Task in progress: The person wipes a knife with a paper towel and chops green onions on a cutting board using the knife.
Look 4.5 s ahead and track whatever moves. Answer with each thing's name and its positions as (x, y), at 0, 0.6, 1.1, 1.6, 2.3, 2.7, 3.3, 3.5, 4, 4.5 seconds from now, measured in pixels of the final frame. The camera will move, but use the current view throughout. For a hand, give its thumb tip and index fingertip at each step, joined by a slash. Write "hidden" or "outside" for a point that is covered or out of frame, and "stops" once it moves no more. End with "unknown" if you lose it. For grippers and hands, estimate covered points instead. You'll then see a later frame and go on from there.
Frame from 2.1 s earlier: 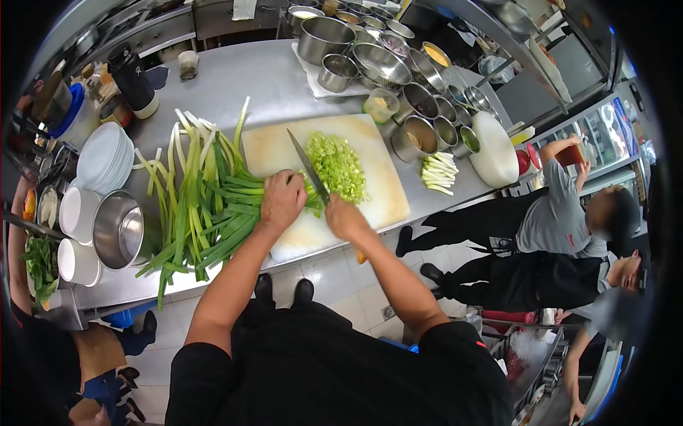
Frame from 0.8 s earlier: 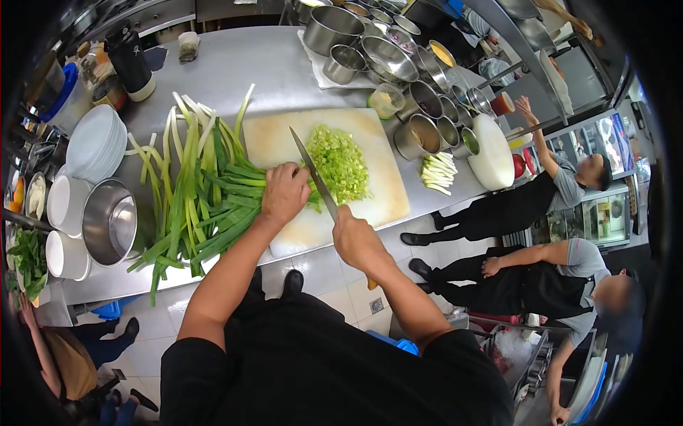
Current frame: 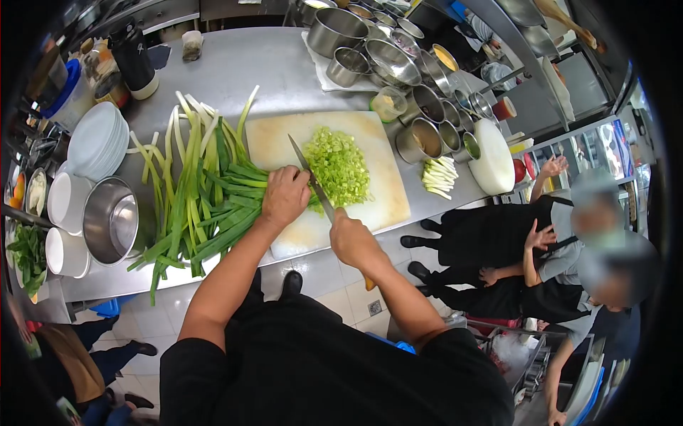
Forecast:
orange-handled chef's knife: (328, 208) (316, 186) (316, 182) (331, 214) (327, 201) (304, 185) (315, 205) (305, 183) (308, 202) (316, 204)
left hand: (305, 187)/(307, 178) (304, 183)/(304, 174) (302, 188)/(302, 180) (300, 190)/(303, 178) (299, 188)/(300, 176) (299, 192)/(300, 180) (293, 188)/(298, 177) (295, 188)/(297, 178) (292, 189)/(295, 178) (291, 189)/(291, 178)
right hand: (337, 227)/(341, 223) (306, 217)/(327, 201) (305, 209)/(328, 191) (340, 232)/(348, 234) (334, 217)/(341, 216) (311, 203)/(317, 202) (319, 221)/(326, 221) (310, 202)/(314, 199) (316, 223)/(321, 220) (324, 221)/(331, 220)

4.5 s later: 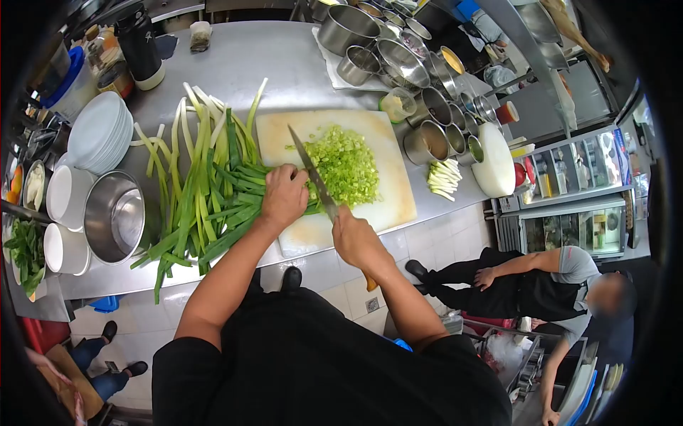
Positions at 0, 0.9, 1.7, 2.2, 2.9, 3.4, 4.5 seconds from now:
orange-handled chef's knife: (329, 203) (354, 161) stops
bunch of green onion leaves: (258, 189) (258, 194) (264, 203) (260, 215) (261, 210) (250, 209) (242, 219)
left hand: (303, 188)/(304, 176) (301, 185)/(299, 179) (299, 183)/(297, 170) (288, 164)/(278, 145) (295, 211)/(286, 188) (311, 191)/(302, 166) (309, 195)/(300, 195)
right hand: (338, 221)/(344, 220) (362, 181)/(371, 171) (309, 223)/(312, 168) (298, 222)/(284, 169) (299, 205)/(298, 182) (297, 195)/(294, 184) (307, 206)/(298, 183)

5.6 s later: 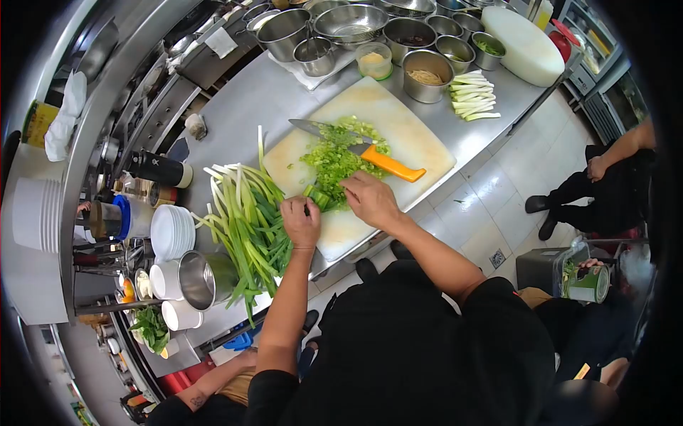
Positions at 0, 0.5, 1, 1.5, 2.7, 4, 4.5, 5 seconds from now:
bunch of green onion leaves: (286, 229) (286, 226) (290, 229) (285, 237) (282, 240) (281, 239) (285, 243) (283, 248)
right hand: (346, 195)/(347, 195) (337, 211)/(339, 204) (338, 198)/(340, 198) (356, 197)/(360, 195) (362, 202)/(368, 204) (361, 201)/(369, 203) (358, 201)/(371, 201) (360, 197)/(371, 197)

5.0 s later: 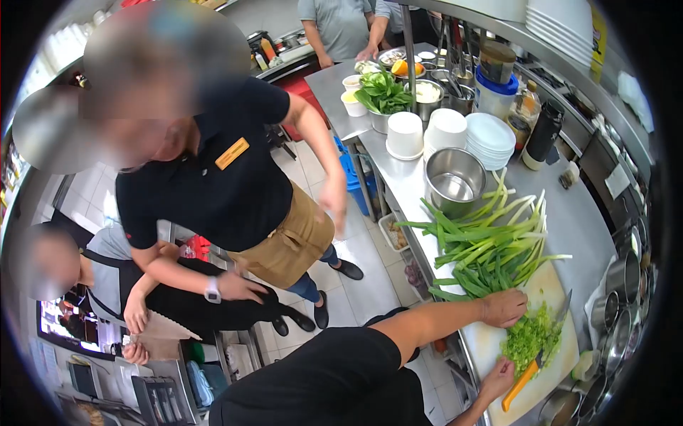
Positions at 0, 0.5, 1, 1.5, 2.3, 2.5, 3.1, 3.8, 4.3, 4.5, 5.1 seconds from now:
orange-handled chef's knife: (541, 357) (541, 357) (541, 357) (541, 357) (541, 357) (541, 357) (541, 360) (510, 344) (517, 351) (517, 349) (516, 343)
bunch of green onion leaves: (483, 283) (486, 286) (485, 287) (486, 287) (502, 289) (503, 290) (506, 288) (504, 284) stops
right hand: (504, 357)/(499, 364) (506, 361)/(498, 371) (502, 360)/(496, 370) (502, 359)/(496, 368) (508, 362)/(502, 369) (504, 365)/(502, 368) (524, 382)/(542, 375) (502, 350)/(505, 353) (507, 357)/(511, 362) (506, 356)/(509, 361) (504, 350)/(505, 356)

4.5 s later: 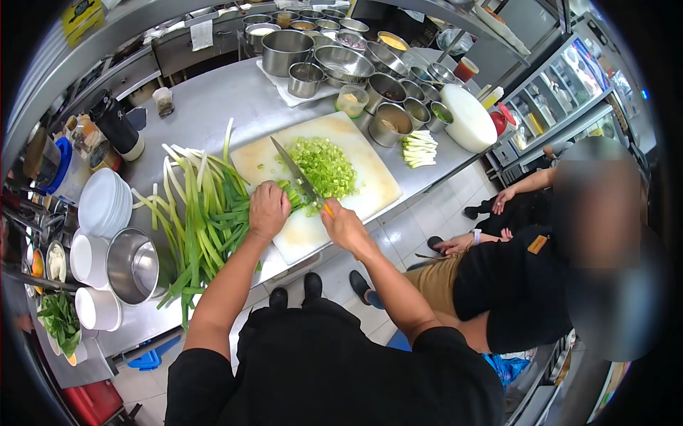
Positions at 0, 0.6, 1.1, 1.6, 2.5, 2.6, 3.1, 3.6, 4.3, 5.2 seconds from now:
orange-handled chef's knife: (317, 198) (310, 200) (315, 213) (296, 190) (301, 203) (300, 205) (300, 202) (300, 198) (305, 192) (287, 202)
right hand: (323, 213)/(329, 206) (316, 216)/(323, 211) (328, 230)/(335, 229) (303, 202)/(307, 201) (313, 219)/(319, 216) (311, 219)/(317, 217) (311, 217)/(317, 214) (308, 209)/(314, 207) (310, 202)/(313, 198) (296, 220)/(301, 218)

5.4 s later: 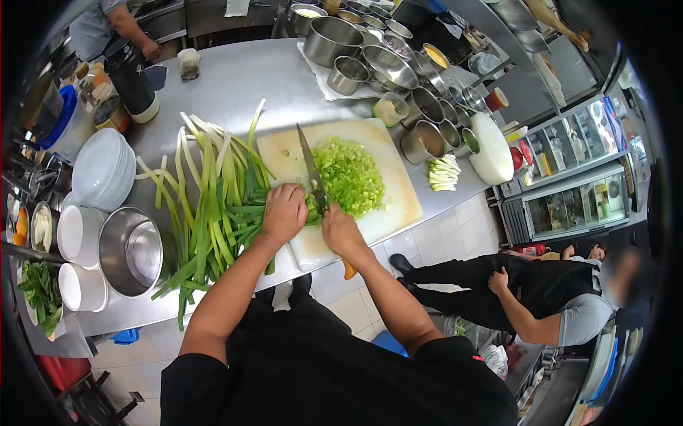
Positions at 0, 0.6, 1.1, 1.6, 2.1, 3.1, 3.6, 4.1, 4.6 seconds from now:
orange-handled chef's knife: (321, 200) (313, 198) (311, 206) (321, 224) (316, 213) (377, 167) (385, 174) stops
right hand: (326, 214)/(332, 215) (318, 216)/(324, 215) (316, 229)/(322, 226) (328, 241)/(332, 238) (324, 233)/(330, 232) (381, 188)/(389, 179) (305, 147)/(302, 137) (318, 189)/(320, 189) (317, 247)/(317, 244)

